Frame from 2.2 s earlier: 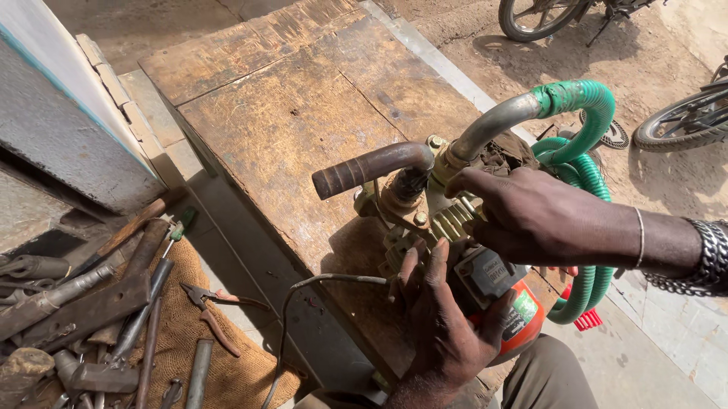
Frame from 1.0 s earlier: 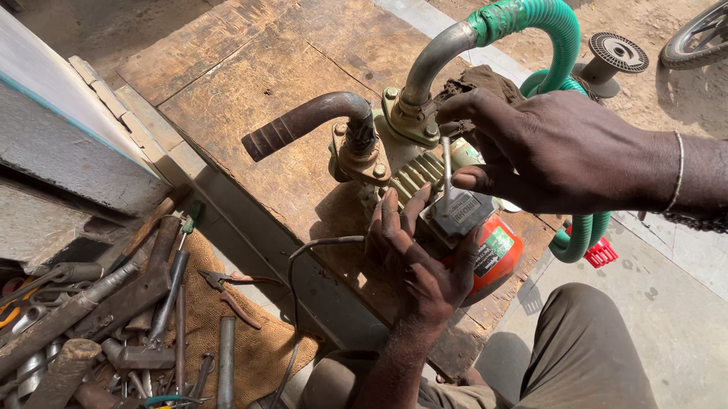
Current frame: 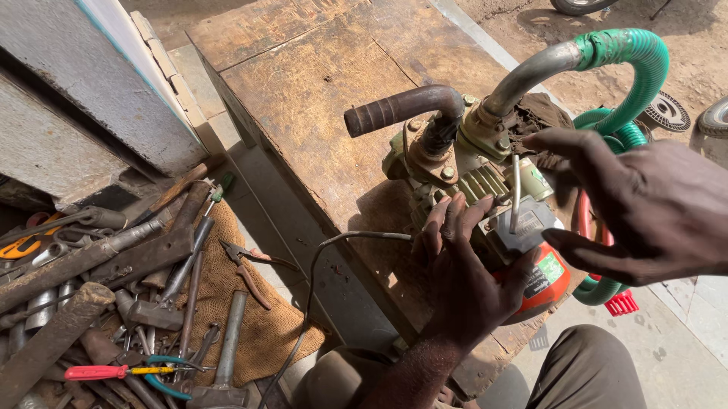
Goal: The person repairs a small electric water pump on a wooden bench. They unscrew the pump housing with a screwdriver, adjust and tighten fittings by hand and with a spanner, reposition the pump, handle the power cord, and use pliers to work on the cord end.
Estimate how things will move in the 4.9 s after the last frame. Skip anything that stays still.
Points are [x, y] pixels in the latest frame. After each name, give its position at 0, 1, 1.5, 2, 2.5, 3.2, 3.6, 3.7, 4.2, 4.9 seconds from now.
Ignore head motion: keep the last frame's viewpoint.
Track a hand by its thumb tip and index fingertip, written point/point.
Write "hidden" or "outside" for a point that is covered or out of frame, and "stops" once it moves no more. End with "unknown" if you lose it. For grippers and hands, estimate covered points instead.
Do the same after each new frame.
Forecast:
bent metal rod handle: [516, 192] [522, 191] [529, 195] [505, 190] [515, 193] [542, 183] [509, 206] stops
left hand: [538, 254]/[458, 198] [521, 250]/[451, 203] [521, 248]/[447, 202] [523, 250]/[446, 204] [522, 249]/[446, 202] [523, 252]/[445, 203] [526, 257]/[446, 196] [528, 260]/[447, 191] [526, 266]/[458, 185] [525, 263]/[457, 181]
right hand: [559, 234]/[496, 173] [554, 216]/[525, 151] [582, 214]/[600, 116] [551, 241]/[513, 166] [580, 223]/[544, 163] [559, 211]/[521, 180] [548, 210]/[518, 177] [552, 218]/[517, 177] [557, 212]/[514, 177] [552, 215]/[519, 177]

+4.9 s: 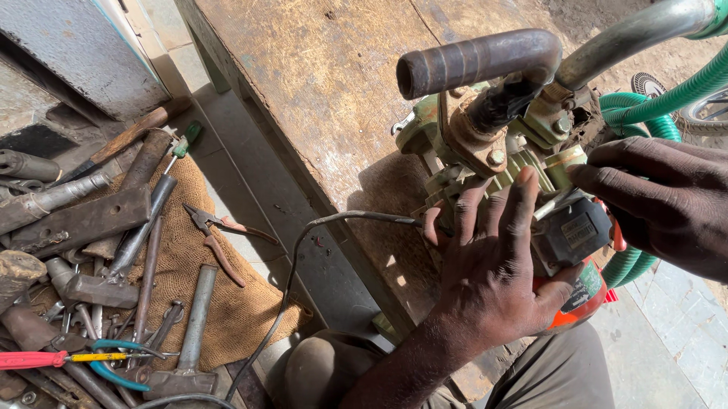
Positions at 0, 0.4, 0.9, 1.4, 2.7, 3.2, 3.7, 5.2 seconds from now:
green and orange electric water pump: [526, 184] [526, 184] [526, 184] [526, 184] [535, 217] [519, 202] [532, 198] [511, 213]
bent metal rod handle: [552, 204] [552, 203] [552, 204] [552, 199] [659, 228] [619, 212] [638, 221] [572, 220]
left hand: [576, 278]/[520, 172] [576, 281]/[517, 171] [573, 280]/[522, 166] [595, 292]/[528, 173] [572, 181]/[556, 154] [513, 181]/[519, 144] [549, 215]/[536, 197] [502, 178]/[549, 175]
right hand: [604, 219]/[575, 169] [604, 216]/[577, 169] [602, 218]/[576, 169] [605, 205]/[593, 162] [633, 235]/[632, 216] [606, 248]/[606, 221] [614, 198]/[612, 181] [599, 230]/[611, 197]

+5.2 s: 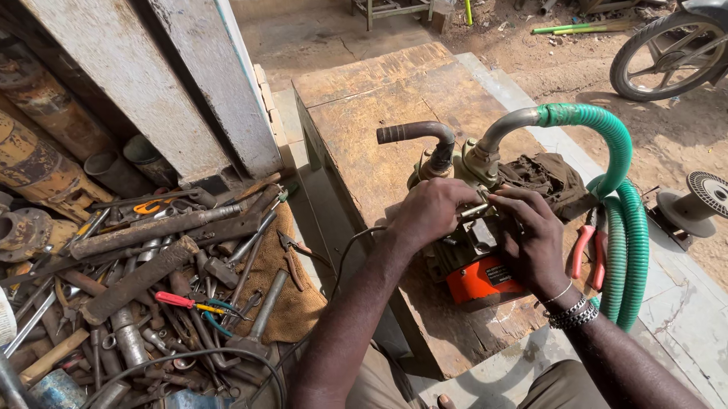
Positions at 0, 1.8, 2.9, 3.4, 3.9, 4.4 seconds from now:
green and orange electric water pump: [466, 225] [469, 217] [502, 235] [493, 225] [495, 223] [491, 228]
bent metal rod handle: [473, 210] [485, 203] [508, 216] [508, 216] [507, 223] [505, 228]
left hand: [456, 201]/[483, 199] [478, 203]/[498, 191] [473, 194]/[449, 166] [498, 231]/[492, 208] [506, 241]/[503, 221] [506, 194]/[518, 181]
right hand: [494, 220]/[491, 197] [481, 217]/[472, 207] [528, 276]/[535, 215] [527, 274]/[531, 211] [520, 277]/[520, 208] [522, 274]/[521, 212]

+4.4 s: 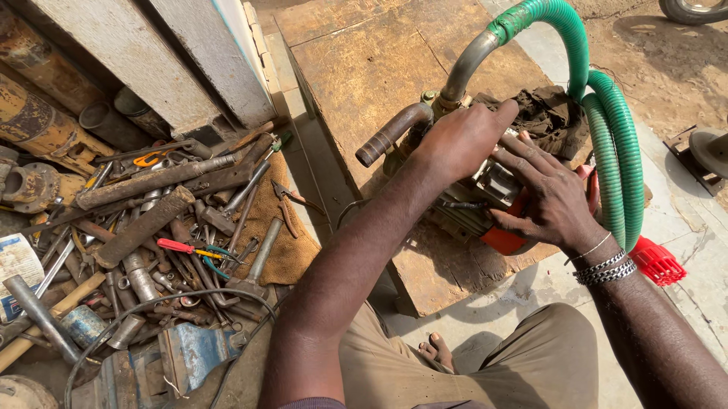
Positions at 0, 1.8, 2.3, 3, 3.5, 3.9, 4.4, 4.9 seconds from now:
silver open-ended spanner: hidden hidden hidden [401, 110] [421, 105] [312, 123] [470, 145] [476, 130]
left hand: [485, 132]/[499, 116] [144, 256]/[137, 247] [215, 255]/[192, 235] [378, 128]/[377, 120] [411, 110]/[403, 106] [314, 119]/[316, 123] [462, 147]/[429, 98] [467, 133]/[448, 88]

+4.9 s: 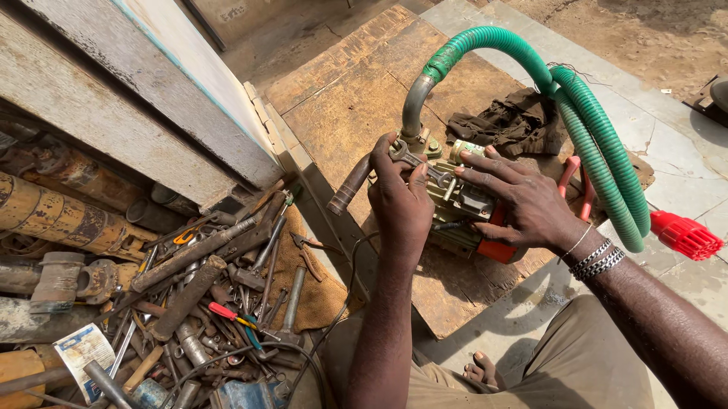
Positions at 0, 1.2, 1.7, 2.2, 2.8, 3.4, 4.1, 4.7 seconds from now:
silver open-ended spanner: [421, 166] [431, 182] [421, 158] [417, 182] [454, 137] hidden hidden hidden
left hand: [423, 166]/[393, 134] [403, 165]/[423, 156] [423, 148]/[415, 132] [428, 186]/[418, 179] [434, 160]/[439, 141] [434, 163]/[424, 166] stops

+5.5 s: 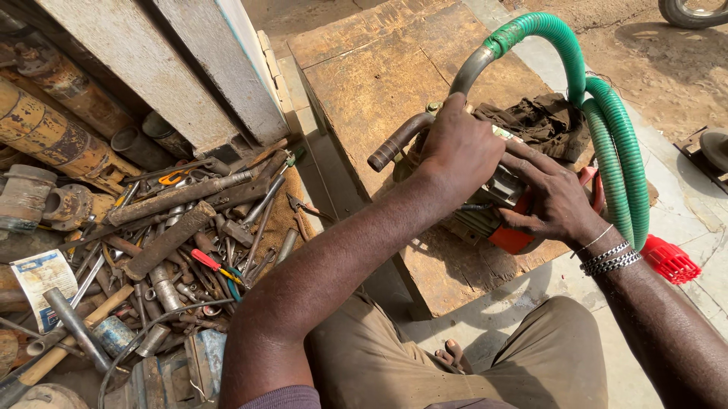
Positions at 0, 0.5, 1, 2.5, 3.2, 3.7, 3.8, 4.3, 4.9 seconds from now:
silver open-ended spanner: hidden [476, 152] [479, 149] [469, 111] [463, 111] [464, 111] [464, 109] hidden hidden
left hand: [477, 150]/[461, 164] [473, 177]/[462, 187] [471, 167]/[458, 178] [463, 152]/[445, 131] [451, 134]/[422, 138] [452, 124]/[426, 126] [450, 125]/[426, 127] [448, 129]/[429, 122] [461, 123]/[446, 128]
right hand: [502, 215]/[499, 154] [502, 215]/[497, 153] [488, 209]/[496, 153] [464, 181]/[494, 143] stops

